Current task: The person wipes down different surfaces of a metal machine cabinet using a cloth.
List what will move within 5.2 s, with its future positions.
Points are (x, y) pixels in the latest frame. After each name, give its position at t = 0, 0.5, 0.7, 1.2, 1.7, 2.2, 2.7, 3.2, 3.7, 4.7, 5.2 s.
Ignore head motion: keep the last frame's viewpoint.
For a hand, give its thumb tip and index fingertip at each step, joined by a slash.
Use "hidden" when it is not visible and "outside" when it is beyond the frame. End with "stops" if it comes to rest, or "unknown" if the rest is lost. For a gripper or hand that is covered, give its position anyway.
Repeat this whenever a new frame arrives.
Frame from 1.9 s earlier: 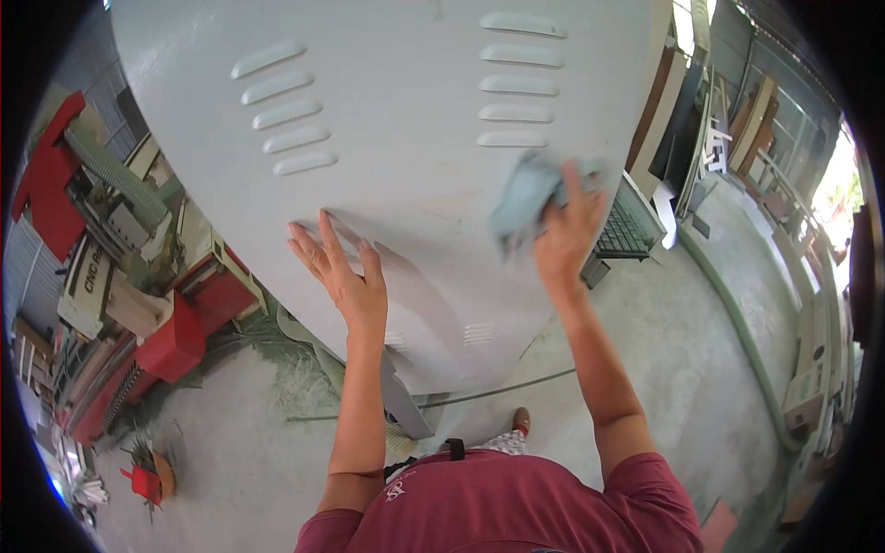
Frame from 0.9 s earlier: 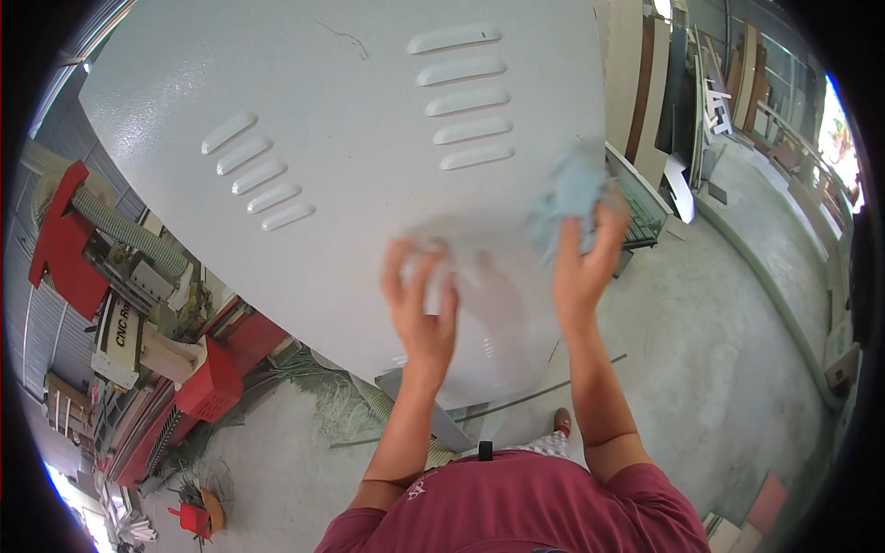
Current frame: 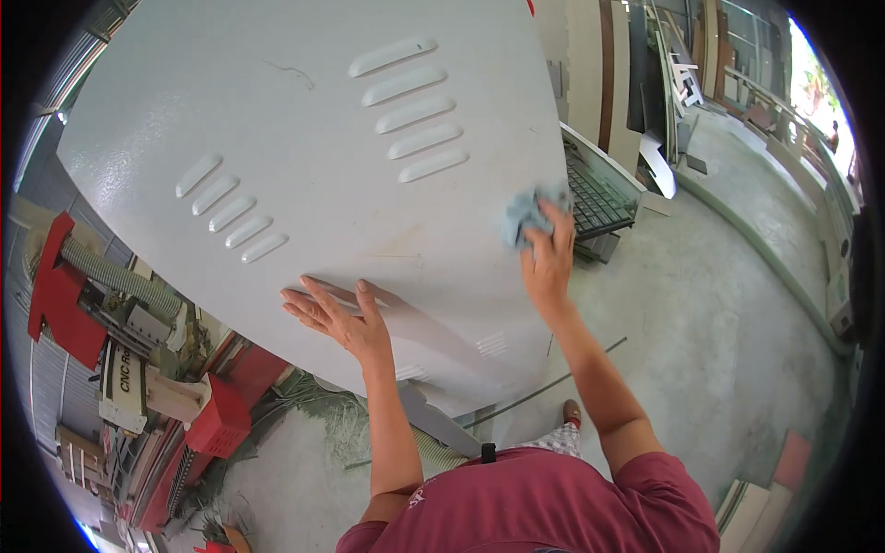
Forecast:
light blue cloth: (530, 218) (558, 195) (551, 254) (515, 217) (515, 221) (459, 299) (420, 332) (418, 330) (365, 331) (308, 350) (335, 373)
right hand: (529, 242)/(526, 230) (548, 221)/(556, 204) (543, 269)/(553, 254) (513, 237)/(527, 215) (518, 239)/(524, 216) (468, 310)/(457, 302) (433, 332)/(420, 335) (425, 341)/(418, 342) (382, 339)/(367, 342) (320, 372)/(307, 351) (381, 297)/(365, 282)

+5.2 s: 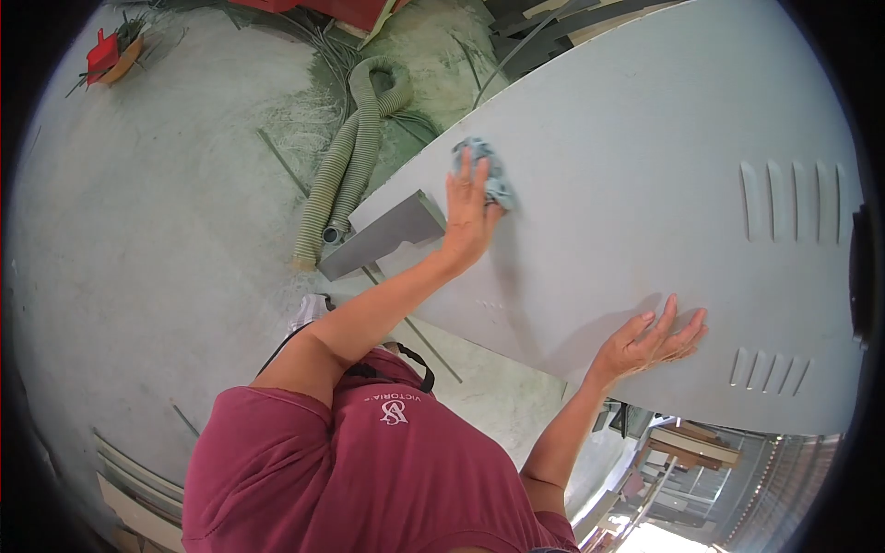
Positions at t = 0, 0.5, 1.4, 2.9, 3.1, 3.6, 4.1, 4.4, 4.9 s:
light blue cloth: (483, 170) (531, 143) (618, 117) (809, 459) (751, 436) hidden hidden hidden hidden
left hand: (497, 206)/(484, 159) (531, 184)/(532, 129) (610, 170)/(639, 120) (789, 449)/(801, 474) (724, 432)/(738, 448) unknown
right hand: (655, 314)/(670, 293) (644, 306)/(659, 285) (618, 311)/(625, 288) (566, 440)/(580, 430) (565, 448)/(577, 439) (572, 445)/(581, 440) (568, 444)/(576, 436) (561, 433)/(568, 425) (561, 423)/(564, 415)

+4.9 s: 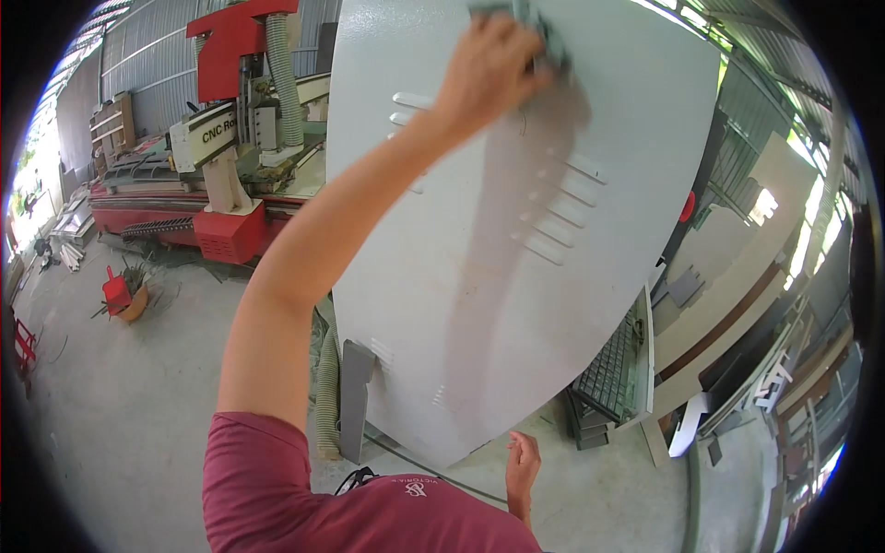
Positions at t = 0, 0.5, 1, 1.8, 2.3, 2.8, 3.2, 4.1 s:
light blue cloth: (526, 33) outside (439, 39) (394, 60) (367, 138) (369, 206) (324, 124) (453, 142)
left hand: (544, 78)/(542, 47) outside (450, 59)/(431, 36) (401, 62)/(380, 43) (376, 158)/(365, 130) (375, 232)/(368, 201) (340, 139)/(323, 121) (450, 177)/(458, 150)
right hand: (517, 443)/(513, 433) (497, 442)/(490, 434) (484, 447)/(476, 439) (435, 436)/(429, 426) (425, 424)/(418, 415) (421, 430)/(414, 422) (421, 429)/(414, 421) (446, 443)/(439, 435)

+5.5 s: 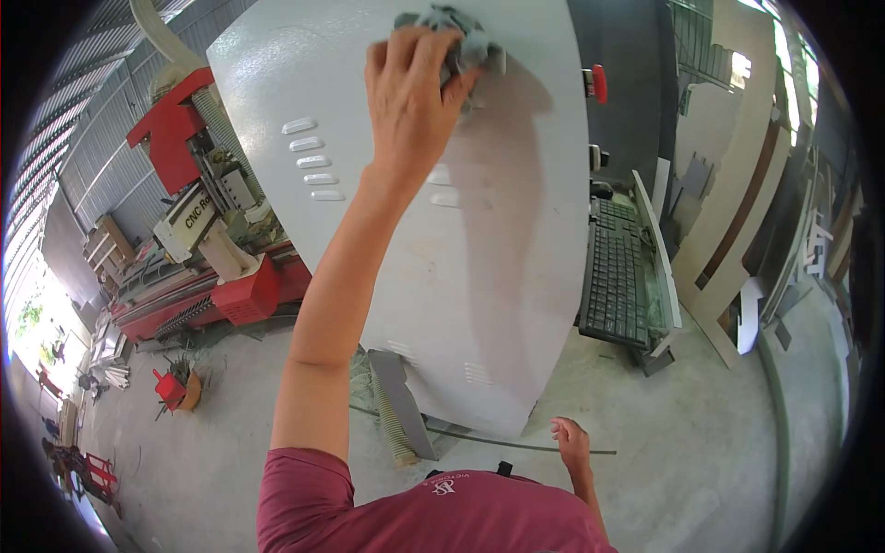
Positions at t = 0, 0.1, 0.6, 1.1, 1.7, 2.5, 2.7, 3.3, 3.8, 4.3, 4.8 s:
light blue cloth: (454, 44) (480, 92) (547, 114) (579, 91) (555, 273) (514, 276) (428, 249) (285, 221) (372, 245) (444, 258) (467, 277)
left hand: (472, 70)/(461, 36) (486, 132)/(487, 93) (533, 153)/(571, 130) (581, 124)/(596, 92) (558, 300)/(566, 278) (520, 301)/(516, 274) (448, 267)/(430, 244) (291, 218)/(276, 216) (382, 262)/(366, 239) (448, 284)/(438, 251) (469, 304)/(471, 278)
right hand: (563, 428)/(555, 421) (570, 434)/(562, 427) (589, 449)/(583, 441) (595, 460)/(589, 452) (587, 457)/(580, 450) (562, 444)/(555, 439) (547, 443)/(540, 439) (506, 437)/(500, 431) (469, 436)/(464, 429) (498, 453)/(493, 444) (506, 458)/(503, 449)

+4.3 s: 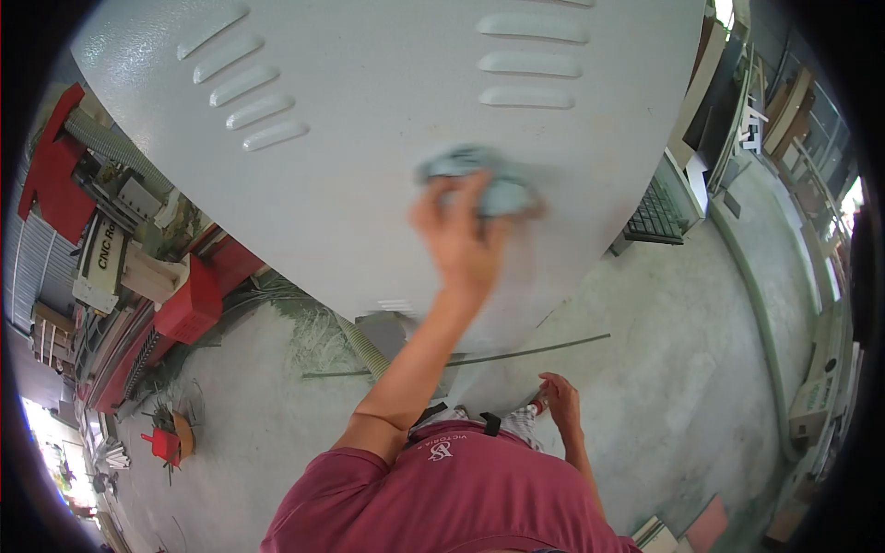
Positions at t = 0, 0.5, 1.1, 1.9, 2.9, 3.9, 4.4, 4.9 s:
light blue cloth: (483, 184) (514, 203) (291, 248) (491, 263) (444, 272) (345, 292) (302, 301) (256, 276)
left hand: (490, 218)/(477, 176) (518, 237)/(530, 204) (303, 244)/(274, 243) (480, 281)/(467, 251) (392, 259)/(347, 230) (321, 297)/(282, 282) (295, 317)/(267, 307) (281, 318)/(261, 308)
right hand: (552, 384)/(543, 377) (558, 385)/(551, 377) (511, 374)/(500, 368) (491, 284)/(502, 243) (458, 283)/(431, 282) (367, 295)/(346, 296) (328, 307)/(311, 309) (289, 293)/(270, 288)

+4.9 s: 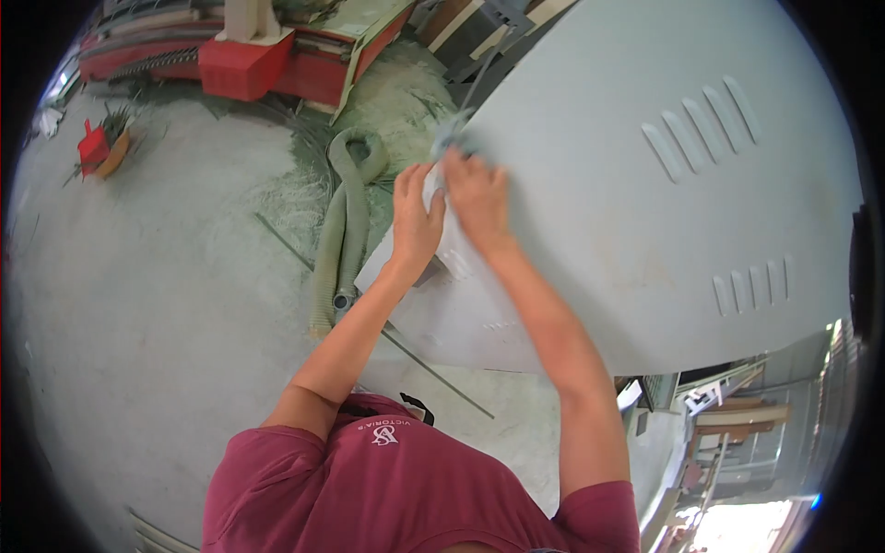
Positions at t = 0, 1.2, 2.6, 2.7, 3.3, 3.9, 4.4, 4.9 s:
light blue cloth: (452, 140) (633, 336) (844, 318) hidden (736, 340) (809, 250) (816, 277) (839, 204)
left hand: (439, 194)/(432, 165) (568, 254)/(572, 205) (561, 252)/(565, 202) stops
right hand: (459, 184)/(451, 162) (606, 337)/(638, 334) (829, 325)/(851, 320) unknown

